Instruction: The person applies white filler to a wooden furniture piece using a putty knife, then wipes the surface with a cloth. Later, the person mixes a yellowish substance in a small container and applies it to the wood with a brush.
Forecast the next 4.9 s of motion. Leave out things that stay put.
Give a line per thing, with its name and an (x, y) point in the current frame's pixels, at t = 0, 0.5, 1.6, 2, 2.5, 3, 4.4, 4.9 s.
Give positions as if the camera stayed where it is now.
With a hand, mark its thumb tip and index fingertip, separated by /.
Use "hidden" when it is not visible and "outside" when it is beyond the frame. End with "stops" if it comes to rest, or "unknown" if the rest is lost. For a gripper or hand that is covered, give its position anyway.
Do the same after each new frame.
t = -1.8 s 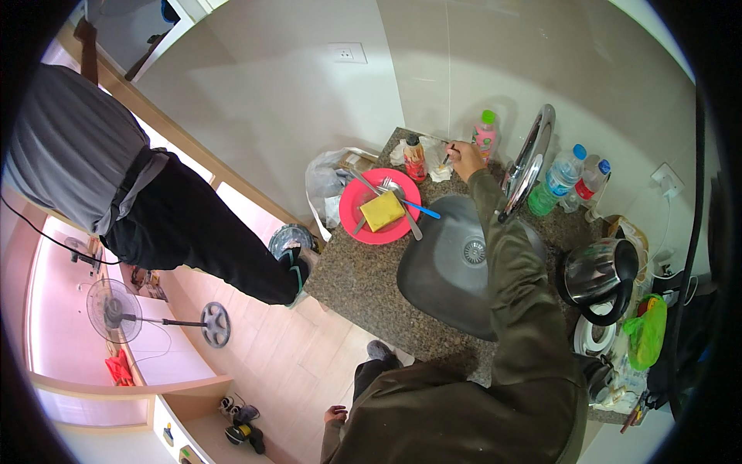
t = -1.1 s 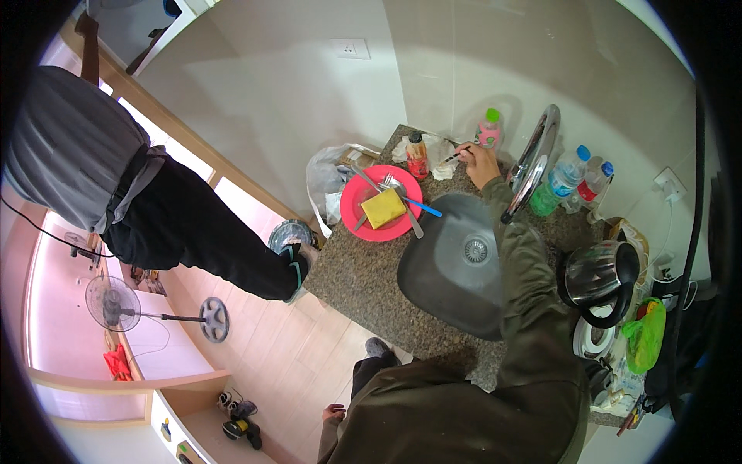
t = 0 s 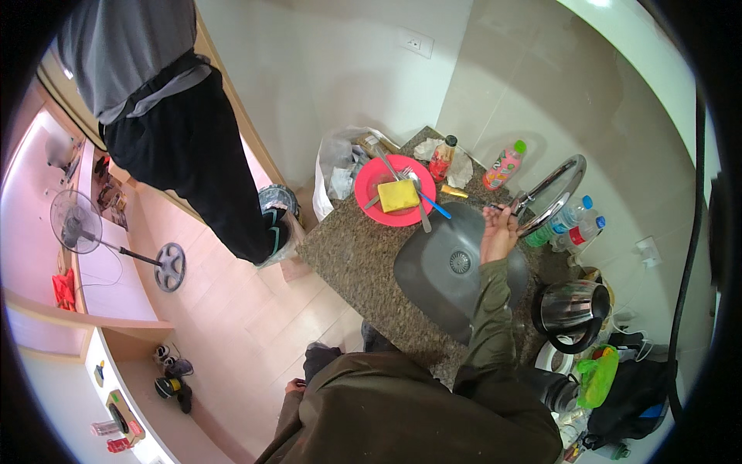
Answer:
small black-handled paintbrush: (477, 202) (312, 242) (141, 335) (125, 324) (127, 317) (122, 337) (78, 350) (72, 338)
yellow paper cup of filler: hidden hidden outside outside outside outside (82, 350) (80, 355)
flat wooden stirring stick: hidden hidden outside outside outside outside (75, 354) (71, 355)
left hand: (306, 385)/(305, 380) (288, 381)/(291, 376) (146, 364)/(140, 364) (130, 351)/(126, 352) (156, 447)/(162, 460) (170, 460)/outside (94, 339)/(87, 372) (91, 343)/(84, 376)
right hand: (510, 209)/(500, 207) (344, 220)/(335, 221) (139, 302)/(144, 310) (121, 296)/(126, 302) (118, 305)/(124, 308) (111, 326)/(117, 327) (82, 353)/(81, 357) (78, 350)/(75, 352)

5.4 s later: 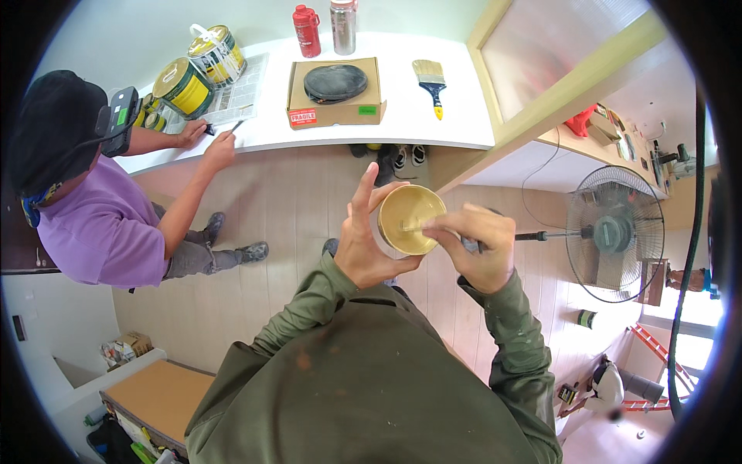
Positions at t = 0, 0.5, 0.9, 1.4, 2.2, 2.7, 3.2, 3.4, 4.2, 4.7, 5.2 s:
small black-handled paintbrush: (480, 245) (490, 221) hidden hidden hidden hidden hidden hidden hidden hidden (498, 286)
yellow paper cup of filler: (412, 220) (417, 211) (420, 212) (425, 221) (425, 227) (423, 226) (423, 214) (422, 212) (418, 214) (418, 220) (429, 224)
flat wooden stirring stick: (424, 226) (440, 197) (448, 201) (442, 201) (439, 206) (435, 205) (433, 226) (447, 218) (443, 227) (427, 239) (447, 234)
left hand: (422, 251)/(373, 161) (424, 242)/(383, 151) (423, 246)/(394, 155) (428, 254)/(409, 164) (427, 261)/(409, 168) (418, 262)/(409, 168) (423, 250)/(405, 162) (425, 250)/(404, 160) (423, 253)/(406, 164) (421, 258)/(406, 170) (424, 263)/(425, 174)
right hand: (441, 228)/(440, 222) (459, 208)/(458, 199) (460, 213)/(462, 206) (455, 216)/(455, 211) (454, 220)/(453, 213) (454, 214)/(452, 208) (444, 238)/(447, 231) (464, 229)/(465, 223) (462, 235)/(458, 226) (452, 243)/(449, 239) (470, 256)/(473, 249)

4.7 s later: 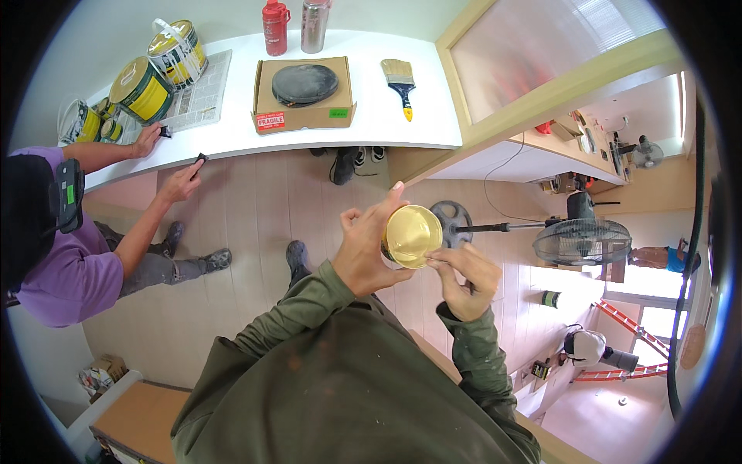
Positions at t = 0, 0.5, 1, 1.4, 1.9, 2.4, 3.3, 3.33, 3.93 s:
small black-handled paintbrush: hidden (488, 291) (469, 305) (500, 329) (530, 378) (544, 374) (589, 346) (591, 343) (603, 346)
yellow paper cup of filler: (413, 237) (421, 240) (442, 262) (483, 294) (525, 332) (545, 350) (588, 321) (589, 319) (600, 327)
flat wooden stirring stick: (425, 256) (441, 252) (448, 264) (485, 298) (527, 348) (552, 350) (591, 329) (593, 326) (604, 333)
left hand: (411, 269)/(399, 187) (413, 273)/(416, 190) (425, 291)/(451, 216) (465, 318)/(498, 253) (506, 347)/(545, 301) (528, 360)/(565, 329) (579, 332)/(596, 304) (581, 331)/(597, 303) (593, 336)/(606, 311)
right hand: (442, 255)/(441, 252) (460, 266)/(464, 260) (455, 283)/(462, 270) (489, 312)/(494, 303) (525, 358)/(536, 354) (546, 359)/(557, 354) (589, 332)/(592, 331) (590, 330)/(593, 330) (603, 336)/(606, 335)

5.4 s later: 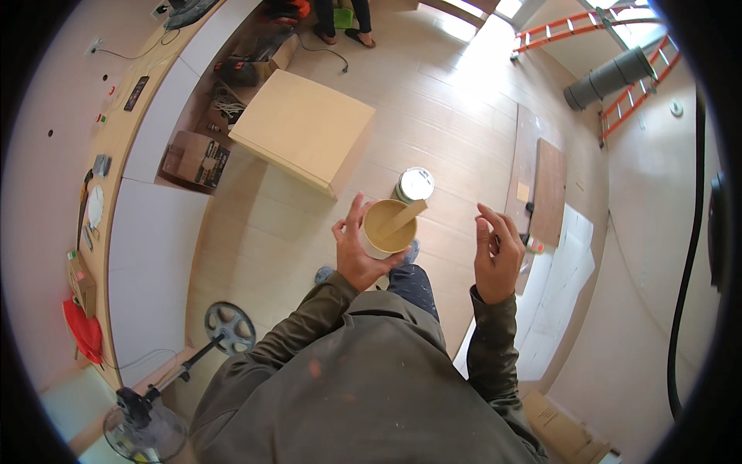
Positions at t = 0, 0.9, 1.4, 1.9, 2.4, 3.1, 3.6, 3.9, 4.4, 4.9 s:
small black-handled paintbrush: (494, 244) (498, 119) (445, 93) (437, 85) (427, 77) (394, 69) (331, 94) (329, 92) (329, 88) (337, 88)
yellow paper cup of filler: (388, 229) (336, 129) (326, 140) (322, 144) (323, 139) (328, 124) (335, 120) stops
flat wooden stirring stick: (402, 218) (333, 125) (320, 138) (313, 140) (312, 133) (325, 118) (333, 113) (331, 108) (331, 103) (338, 101)
left hand: (405, 249)/(359, 192) (348, 128)/(312, 129) (335, 138)/(307, 142) (331, 143)/(307, 144) (331, 139)/(309, 139) (342, 127)/(309, 129) (345, 127)/(314, 126) stops
right hand: (483, 219)/(483, 206) (493, 112)/(495, 121) (448, 90)/(447, 92) (442, 84)/(439, 84) (437, 76)/(435, 78) (402, 70)/(391, 70) (332, 102)/(335, 96) (331, 99)/(333, 95) (335, 97)/(334, 94) (344, 94)/(342, 93)

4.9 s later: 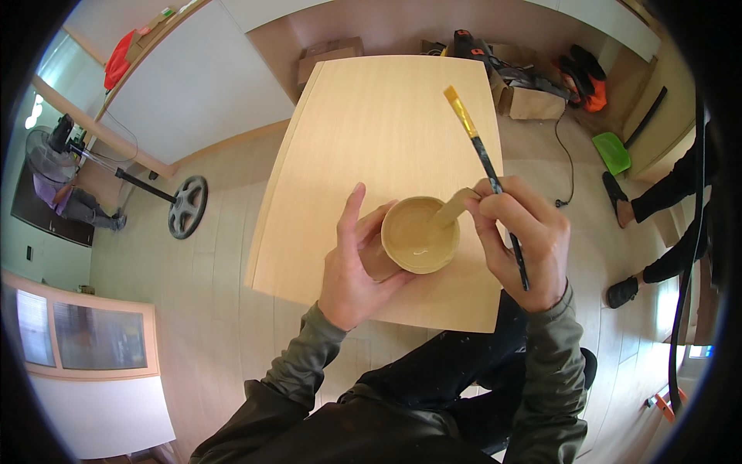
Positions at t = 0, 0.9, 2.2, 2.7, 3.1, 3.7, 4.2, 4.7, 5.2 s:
small black-handled paintbrush: (493, 181) (465, 192) (495, 219) (495, 212) (465, 190) (459, 193) (458, 177) (538, 248) (509, 255)
yellow paper cup of filler: (420, 235) (421, 234) (417, 236) (422, 239) (425, 238) (428, 240) (427, 246) (432, 247) (434, 249)
flat wooden stirring stick: (453, 208) (440, 212) (456, 238) (462, 231) (439, 213) (436, 214) (420, 214) stops
left hand: (422, 269)/(359, 184) (423, 268)/(361, 183) (422, 269)/(356, 184) (428, 277)/(355, 183) (431, 279)/(357, 181) (430, 279)/(363, 183) (432, 284)/(371, 185) (428, 288)/(404, 200) (427, 286)/(422, 213)
right hand: (486, 215)/(484, 204) (459, 229)/(454, 215) (482, 244)/(479, 240) (487, 253)/(478, 229) (473, 243)/(459, 215) (461, 234)/(456, 226) (455, 205)/(456, 197) (533, 248)/(524, 227) (478, 257)/(484, 247)

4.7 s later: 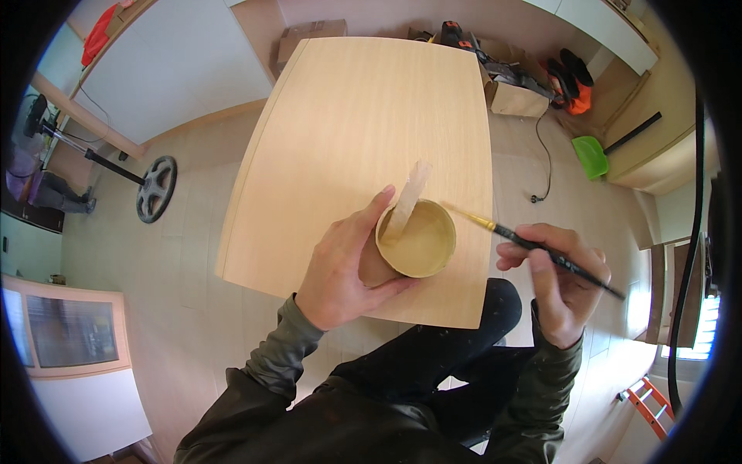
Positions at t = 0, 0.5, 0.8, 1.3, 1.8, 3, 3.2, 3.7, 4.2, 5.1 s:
small black-handled paintbrush: (533, 247) (499, 252) (496, 248) (492, 248) hidden (500, 227) (504, 239) (528, 294) (478, 278) (482, 278)
yellow paper cup of filler: (416, 239) (419, 241) (422, 242) (424, 243) (425, 243) (421, 241) (422, 242) (394, 224) (368, 224) (374, 227)
flat wooden stirring stick: (407, 202) (410, 201) (415, 199) (418, 199) (420, 198) (412, 204) (413, 207) (385, 198) (363, 181) (368, 183)
left hand: (411, 282)/(390, 188) (410, 280)/(409, 203) (413, 282)/(411, 204) (416, 284)/(414, 206) (417, 285)/(415, 204) (414, 282)/(403, 199) (416, 281)/(402, 195) (379, 271)/(348, 183) (357, 259)/(325, 189) (361, 260)/(326, 191)
right hand: (528, 247)/(520, 225) (467, 252)/(474, 242) (463, 248)/(470, 240) (458, 246)/(465, 238) unknown

